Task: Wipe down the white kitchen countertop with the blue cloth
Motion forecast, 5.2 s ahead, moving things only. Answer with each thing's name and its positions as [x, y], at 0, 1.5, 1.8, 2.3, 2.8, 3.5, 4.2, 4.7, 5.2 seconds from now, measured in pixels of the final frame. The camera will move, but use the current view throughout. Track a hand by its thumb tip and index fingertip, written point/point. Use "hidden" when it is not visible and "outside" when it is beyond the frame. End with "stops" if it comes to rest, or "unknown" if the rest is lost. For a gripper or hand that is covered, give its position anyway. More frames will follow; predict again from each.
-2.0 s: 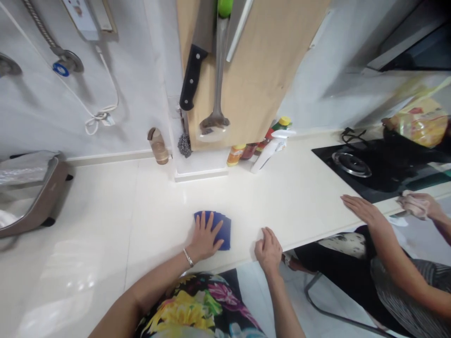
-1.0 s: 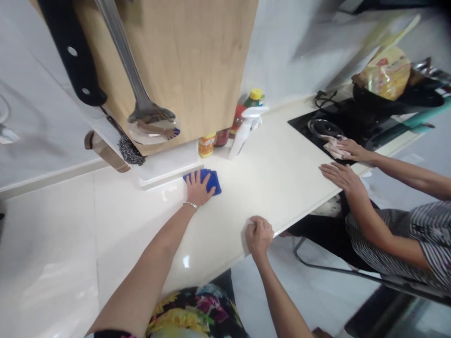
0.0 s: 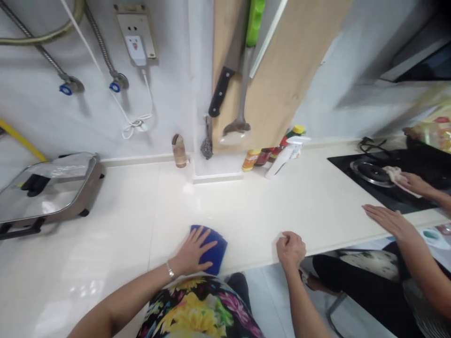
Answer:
blue cloth: [208, 249] [180, 176] [178, 179] [186, 210] [193, 224] [166, 212] [161, 183] [161, 171] [163, 177]
left hand: [211, 265]/[217, 243] [187, 178]/[184, 171] [186, 181]/[182, 173] [193, 215]/[193, 203] [206, 228]/[208, 215] [179, 214]/[174, 197] [173, 181]/[166, 171] [173, 169]/[168, 162] [175, 176]/[170, 168]
right hand: [288, 240]/[285, 235] [270, 243]/[281, 226] [276, 239]/[282, 230] stops

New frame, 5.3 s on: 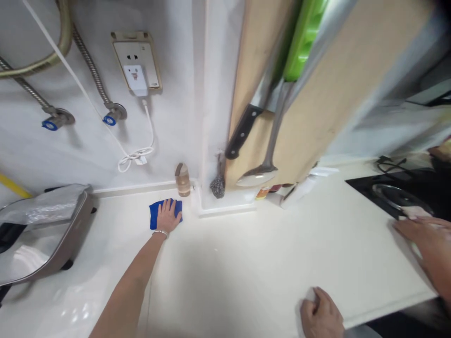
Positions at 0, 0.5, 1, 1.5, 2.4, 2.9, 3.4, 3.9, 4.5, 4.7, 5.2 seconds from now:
blue cloth: [166, 213] [184, 241] [204, 281] [179, 268] [180, 211] [182, 226] [229, 259] [241, 266] [205, 280] stops
left hand: [179, 212]/[174, 201] [199, 243]/[196, 227] [220, 290]/[223, 268] [195, 270]/[194, 250] [193, 208]/[190, 199] [195, 225]/[192, 212] [247, 263]/[241, 242] [259, 282]/[251, 255] [203, 284]/[207, 266] [173, 275]/[178, 265] [168, 275]/[171, 266]
right hand: [312, 301]/[315, 288] [312, 301]/[315, 287] [312, 300]/[314, 287] [313, 304]/[314, 288] [313, 303]/[315, 289] [314, 303]/[315, 288] [315, 304]/[316, 288] [315, 304]/[316, 289] [312, 303]/[314, 288] [271, 294]/[270, 274] [196, 289]/[192, 269]

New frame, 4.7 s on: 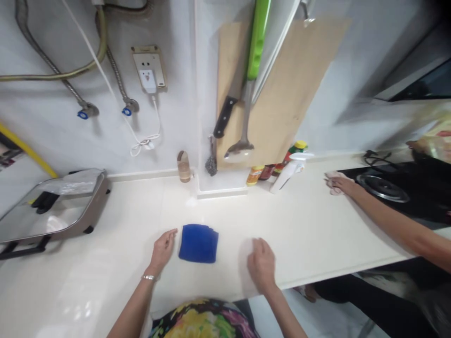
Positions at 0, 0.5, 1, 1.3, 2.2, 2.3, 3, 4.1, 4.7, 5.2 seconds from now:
blue cloth: [199, 243] [198, 244] [263, 252] [305, 253] [256, 206] [248, 204] [237, 212] [198, 214] [231, 235] [309, 250]
right hand: [254, 255]/[253, 240] [192, 249]/[189, 234] [259, 256]/[256, 240] [300, 254]/[301, 241] [249, 203]/[256, 197] [240, 203]/[247, 195] [236, 215]/[230, 205] [190, 219]/[192, 207] [225, 241]/[223, 227] [304, 253]/[303, 239]

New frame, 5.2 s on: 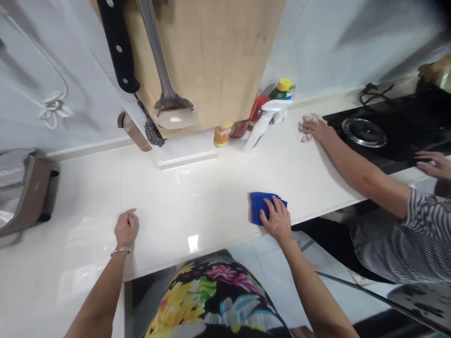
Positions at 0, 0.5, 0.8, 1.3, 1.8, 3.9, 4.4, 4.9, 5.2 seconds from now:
blue cloth: [268, 209] [269, 211] [267, 214] [205, 223] [160, 228] [125, 161] [122, 166] [120, 196] [123, 213]
left hand: [130, 217]/[135, 211] [133, 243]/[137, 236] [132, 243]/[137, 236] [138, 241]/[145, 235] [154, 231]/[161, 222] [136, 160]/[132, 151] [134, 164]/[129, 155] [133, 193]/[128, 183] [137, 209]/[131, 197]
right hand: [262, 213]/[264, 200] [261, 213]/[263, 197] [259, 215]/[262, 200] [195, 224]/[200, 208] [197, 225]/[196, 214] unknown

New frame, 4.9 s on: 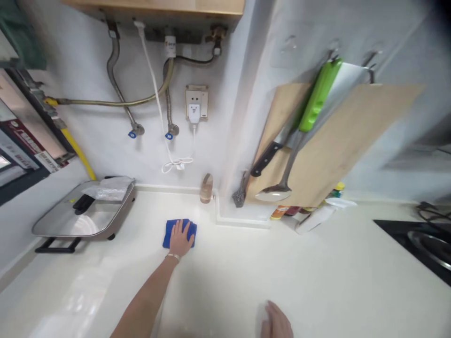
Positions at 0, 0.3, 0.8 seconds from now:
blue cloth: [180, 234] [180, 252] [187, 297]
left hand: [191, 235]/[189, 223] [192, 253]/[190, 239] [199, 300]/[202, 277]

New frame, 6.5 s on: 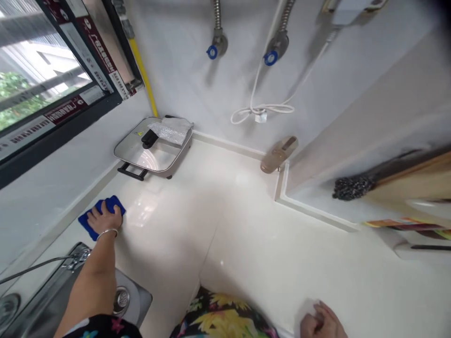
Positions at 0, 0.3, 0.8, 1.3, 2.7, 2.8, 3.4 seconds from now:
blue cloth: [102, 216] [107, 228] [169, 244] [252, 264] [372, 334] outside outside
left hand: [117, 205]/[104, 203] [124, 217]/[109, 214] [183, 241]/[175, 226] [260, 282]/[272, 263] [246, 217]/[244, 203] stops

